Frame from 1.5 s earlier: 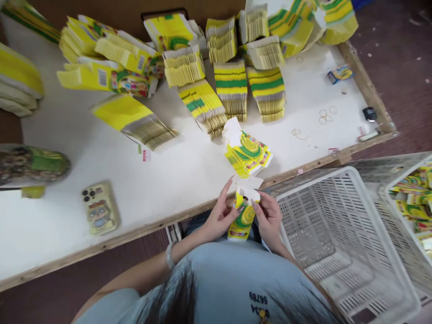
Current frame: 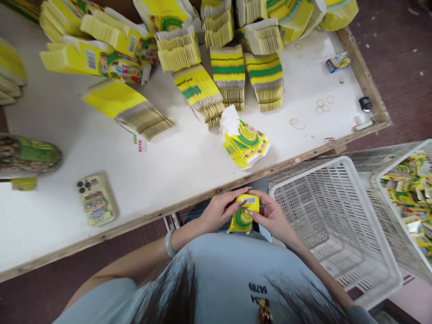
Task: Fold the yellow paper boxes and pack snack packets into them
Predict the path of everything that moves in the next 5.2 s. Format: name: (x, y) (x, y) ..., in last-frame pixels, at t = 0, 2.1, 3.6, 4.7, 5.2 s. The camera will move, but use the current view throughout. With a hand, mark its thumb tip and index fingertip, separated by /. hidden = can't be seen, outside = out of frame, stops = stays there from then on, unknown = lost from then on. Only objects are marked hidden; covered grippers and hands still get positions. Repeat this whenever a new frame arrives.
yellow paper box: (244, 214) (295, 203) stops
yellow paper box: hidden (246, 156) (243, 204) (241, 215) (257, 211)
left hand: (242, 203)/(250, 190) (222, 166)/(229, 155) (235, 207)/(235, 185) (238, 206)/(246, 189) (238, 177)/(236, 164)
right hand: (248, 211)/(246, 193) (252, 155)/(259, 159) (251, 201)/(257, 193) (242, 214)/(242, 194) (270, 202)/(262, 193)

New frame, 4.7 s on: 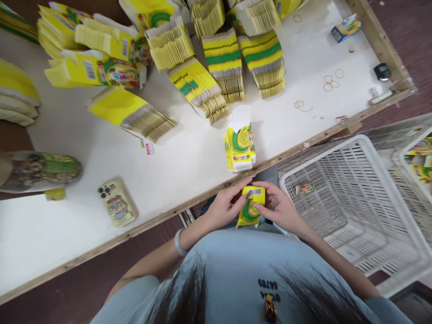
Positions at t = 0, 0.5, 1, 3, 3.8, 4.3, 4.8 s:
yellow paper box: (251, 206) (266, 200) hidden (307, 190) stops
yellow paper box: (240, 142) (240, 142) (241, 143) (252, 195) (254, 205) (254, 204) (311, 190)
left hand: (247, 197)/(253, 180) (244, 168)/(241, 156) (234, 156)/(227, 169) (248, 194)/(250, 176) (243, 195)/(249, 178) (248, 196)/(253, 185) (240, 149)/(225, 147)
right hand: (253, 204)/(250, 185) (280, 190)/(271, 182) (288, 166)/(293, 152) unknown

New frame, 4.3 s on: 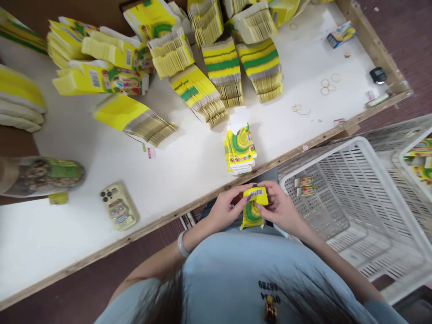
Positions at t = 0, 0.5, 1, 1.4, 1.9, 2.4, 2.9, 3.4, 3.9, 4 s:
yellow paper box: (254, 207) (311, 193) hidden hidden hidden hidden hidden hidden hidden hidden
yellow paper box: (240, 142) (241, 141) (241, 144) (238, 142) (252, 168) (253, 195) (254, 210) stops
left hand: (249, 198)/(253, 188) (240, 153)/(226, 150) (228, 155)/(224, 167) (231, 155)/(228, 168) (257, 190)/(264, 156) (245, 193)/(237, 169) (242, 198)/(245, 175) (247, 197)/(253, 180) (240, 154)/(222, 148) (236, 155)/(225, 159)
right hand: (255, 206)/(255, 188) (310, 181)/(309, 173) (259, 146)/(266, 136) (246, 130)/(259, 118) (256, 164)/(279, 132) (259, 186)/(261, 185) (262, 200)/(257, 186) (254, 207)/(252, 191) (260, 206)/(256, 195) (270, 201)/(266, 192)

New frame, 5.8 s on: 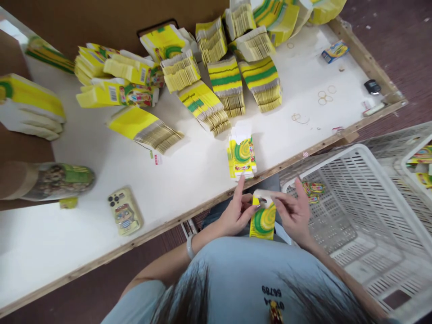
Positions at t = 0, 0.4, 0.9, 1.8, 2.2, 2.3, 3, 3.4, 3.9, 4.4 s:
yellow paper box: (263, 216) (264, 218) (264, 217) (275, 193) (308, 187) (317, 185) stops
yellow paper box: (242, 153) (242, 153) (242, 153) (242, 153) (236, 156) (231, 158) (234, 146) (234, 154) (232, 176) (235, 177)
left hand: (255, 208)/(255, 183) (258, 207)/(264, 192) (260, 206)/(267, 192) (270, 170)/(270, 159) (231, 155)/(221, 162) (227, 155)/(218, 165) (237, 166)/(231, 132) (234, 155)/(242, 157) (226, 164)/(229, 158) (225, 158)/(235, 155)
right hand: (274, 203)/(270, 197) (263, 215)/(262, 197) (265, 216)/(263, 198) (295, 176)/(286, 170) (303, 158)/(309, 147) (273, 149)/(277, 140) (241, 142)/(232, 125) (243, 144)/(240, 141) (240, 159)/(235, 158) (238, 171)/(233, 159)

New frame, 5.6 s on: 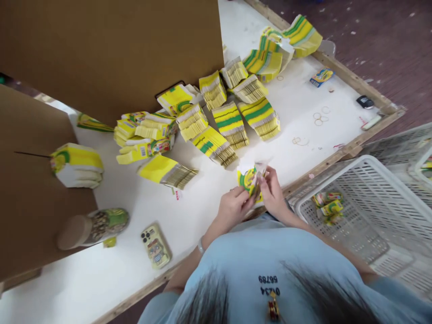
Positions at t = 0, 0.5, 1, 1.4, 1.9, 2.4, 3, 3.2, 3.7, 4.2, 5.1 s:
yellow paper box: (251, 182) (254, 186) (255, 198) (258, 210) (258, 209) (355, 222) (362, 233) stops
yellow paper box: hidden hidden hidden (253, 177) (253, 177) (254, 181) (267, 177) (265, 180) (262, 184) (257, 185) (253, 207)
left hand: (251, 194)/(246, 203) (258, 201)/(260, 179) (249, 201)/(244, 179) (245, 197)/(247, 181) (252, 200)/(255, 186) (252, 187)/(240, 189) (245, 190)/(236, 189) (256, 192)/(252, 200) (257, 200)/(256, 206) (256, 209)/(254, 179) (247, 198)/(246, 184)
right hand: (262, 176)/(261, 164) (262, 178)/(253, 169) (262, 190)/(265, 182) (266, 195)/(261, 190) (262, 207)/(254, 187) (331, 189)/(333, 189) (271, 171)/(276, 176) (269, 175)/(271, 173) (261, 181)/(261, 174) (258, 185)/(245, 178) (258, 192)/(265, 183)

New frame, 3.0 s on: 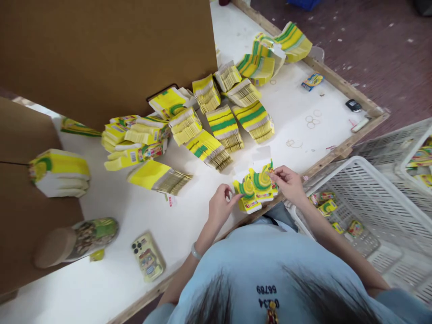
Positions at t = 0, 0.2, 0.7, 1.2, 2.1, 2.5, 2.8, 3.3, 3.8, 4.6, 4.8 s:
yellow paper box: (264, 181) (262, 184) (258, 188) (253, 190) (250, 212) (251, 216) (251, 220) (252, 216) (358, 230) hidden hidden
yellow paper box: hidden hidden hidden hidden hidden (243, 184) (243, 184) (243, 184) (247, 191) (250, 188) (260, 185)
left hand: (241, 193)/(232, 193) (253, 196)/(249, 204) (254, 205)/(253, 211) (253, 214)/(250, 183) (243, 202)/(242, 187) (244, 210)/(248, 202) (237, 203)/(248, 192) (248, 203)/(247, 191) (249, 189)/(238, 195) (247, 191)/(239, 203) (238, 190)/(232, 185)
right hand: (267, 174)/(272, 179) (266, 179)/(267, 177) (258, 186)/(257, 178) (255, 190)/(242, 182) (255, 196)/(262, 186) (256, 202)/(250, 202) (256, 216)/(250, 202) (257, 214)/(248, 200) (331, 194)/(330, 188) (250, 178)/(253, 173) (259, 172)/(261, 167)

